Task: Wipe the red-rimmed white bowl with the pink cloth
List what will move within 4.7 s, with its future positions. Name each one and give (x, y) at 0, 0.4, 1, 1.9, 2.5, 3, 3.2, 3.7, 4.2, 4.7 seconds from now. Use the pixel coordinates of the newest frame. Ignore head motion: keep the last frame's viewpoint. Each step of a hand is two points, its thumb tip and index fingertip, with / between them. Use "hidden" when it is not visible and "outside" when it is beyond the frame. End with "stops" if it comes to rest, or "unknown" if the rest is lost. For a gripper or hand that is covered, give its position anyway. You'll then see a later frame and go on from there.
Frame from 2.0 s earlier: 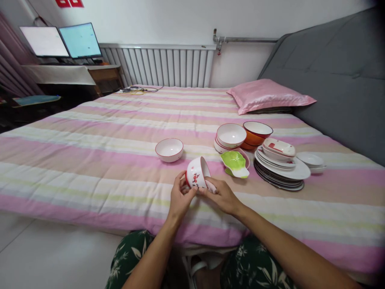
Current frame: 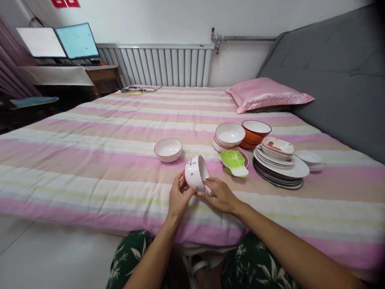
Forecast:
red-rimmed white bowl with floral print: (196, 173) (204, 176) (198, 176) (196, 179) (196, 179) (192, 178) (193, 178) (195, 178) (188, 176) (190, 183)
pink cloth: (208, 189) (221, 181) (206, 188) (200, 197) (213, 189) (201, 182) (199, 188) (201, 189) (224, 163) (192, 174)
left hand: (195, 185)/(186, 172) (200, 190)/(194, 174) (196, 184)/(191, 171) (199, 188)/(187, 173) (196, 181)/(187, 173) (194, 181)/(188, 173) (195, 181)/(187, 173) (198, 184)/(187, 173) (197, 185)/(176, 171) (196, 189)/(185, 172)
right hand: (198, 194)/(197, 190) (209, 173)/(205, 174) (196, 196)/(189, 182) (193, 204)/(193, 182) (217, 188)/(213, 190) (201, 178)/(193, 172) (196, 180)/(189, 173) (201, 187)/(199, 186) (228, 170)/(221, 161) (190, 201)/(185, 179)

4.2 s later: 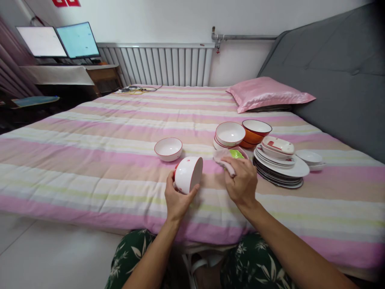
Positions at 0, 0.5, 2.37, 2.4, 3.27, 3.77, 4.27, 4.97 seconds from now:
red-rimmed white bowl with floral print: (188, 175) (190, 182) (202, 182) (202, 182) (199, 183) (206, 188) (208, 194) (198, 179)
pink cloth: (224, 162) (192, 173) hidden hidden (220, 184) (218, 171) (204, 169) (187, 179)
left hand: (197, 184)/(176, 170) (197, 188)/(185, 171) (200, 196)/(180, 178) (199, 196)/(180, 178) (193, 183)/(192, 175) (212, 206)/(212, 200) (217, 216)/(216, 211) (201, 195)/(201, 186)
right hand: (228, 169)/(221, 160) (190, 200)/(185, 178) (214, 170)/(217, 175) (214, 170)/(217, 175) (214, 170)/(210, 173) (221, 162)/(208, 165) (212, 173)/(200, 170) (188, 202)/(180, 194)

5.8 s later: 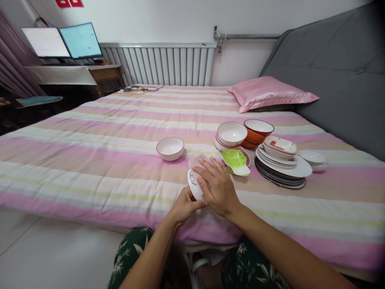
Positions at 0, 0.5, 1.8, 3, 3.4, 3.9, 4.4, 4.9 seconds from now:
red-rimmed white bowl with floral print: (199, 181) (203, 184) (195, 180) (196, 180) (197, 181) (197, 181) (192, 178) (194, 174)
pink cloth: (199, 164) (207, 166) (210, 177) (206, 167) (211, 167) (221, 168) (193, 173) (189, 171)
left hand: (212, 201)/(210, 190) (213, 203)/(211, 190) (199, 186)/(198, 173) (201, 186)/(198, 171) (201, 187)/(198, 173) (199, 185)/(196, 172) (186, 180)/(191, 173) (173, 177)/(186, 174)
right hand: (201, 178)/(193, 168) (212, 164)/(203, 161) (207, 181)/(212, 164) (207, 173)/(198, 165) (216, 167)/(220, 177) (231, 165)/(230, 175) (198, 191)/(188, 171) (191, 192)/(182, 184)

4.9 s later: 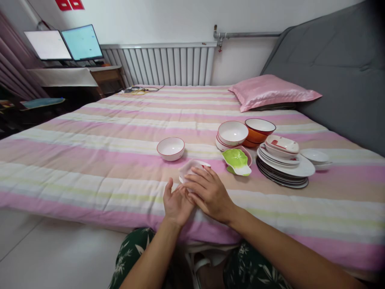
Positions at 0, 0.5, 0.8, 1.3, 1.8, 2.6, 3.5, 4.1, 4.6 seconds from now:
red-rimmed white bowl with floral print: (195, 174) (190, 176) (191, 176) (190, 173) (185, 178) (191, 178) (195, 196) (201, 189) (204, 192)
pink cloth: (189, 171) (196, 172) (201, 173) (206, 173) (198, 174) (209, 173) (220, 189) (224, 181) (223, 179)
left hand: (174, 178)/(187, 175) (173, 177)/(185, 167) (177, 177)/(184, 168) (182, 178)/(181, 167) (193, 181)/(191, 170) (184, 179)/(186, 168) (183, 216)/(200, 193) (196, 207)/(202, 178) (205, 221)/(207, 192)
right hand: (192, 192)/(183, 185) (196, 186)/(195, 164) (201, 182)/(206, 161) (205, 177)/(209, 161) (196, 184)/(201, 164) (212, 171)/(209, 156) (213, 175)/(212, 182) (219, 165)/(207, 168) (215, 165)/(204, 165)

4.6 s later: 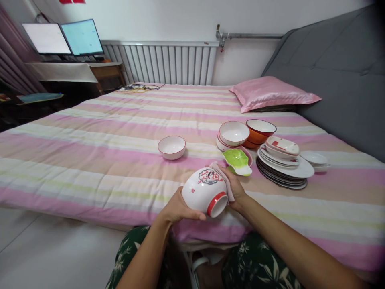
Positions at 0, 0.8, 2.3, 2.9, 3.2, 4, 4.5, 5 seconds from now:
red-rimmed white bowl with floral print: (205, 191) (205, 192) hidden (212, 182) (213, 181) (207, 184) (202, 186) (210, 182)
pink cloth: (224, 178) (214, 167) hidden (210, 158) (211, 158) hidden hidden hidden
left hand: (207, 220)/(208, 191) (213, 218)/(210, 202) unknown
right hand: (216, 164)/(205, 164) (213, 166)/(207, 160) (188, 185)/(184, 174) (208, 158)/(203, 156) (210, 158)/(205, 155) (195, 179)/(190, 167) (196, 177)/(191, 166) (209, 158)/(202, 154)

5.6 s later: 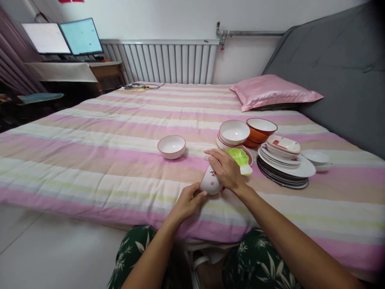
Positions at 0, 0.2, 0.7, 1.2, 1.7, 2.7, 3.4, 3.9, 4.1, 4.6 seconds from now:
red-rimmed white bowl with floral print: (212, 180) (210, 181) (206, 182) (200, 184) (209, 176) (199, 181) (202, 180) (209, 175) (208, 176) (202, 179)
pink cloth: (208, 157) (206, 159) (201, 165) (195, 172) (206, 156) (194, 172) (198, 165) (207, 155) (207, 157) (196, 169)
left hand: (209, 193)/(210, 192) (210, 192)/(209, 192) (204, 185)/(201, 193) (208, 191)/(206, 182) (206, 192)/(208, 186) (201, 184)/(201, 186) (206, 188)/(206, 182) (208, 190)/(208, 184) (208, 190)/(208, 185) (207, 187)/(202, 189)
right hand: (210, 157)/(204, 152) (207, 161)/(203, 153) (194, 182)/(189, 167) (200, 169)/(191, 161) (212, 151)/(200, 151) (193, 178)/(188, 164) (200, 165)/(194, 158) (213, 153)/(203, 150) (211, 156)/(203, 151) (195, 172)/(192, 159)

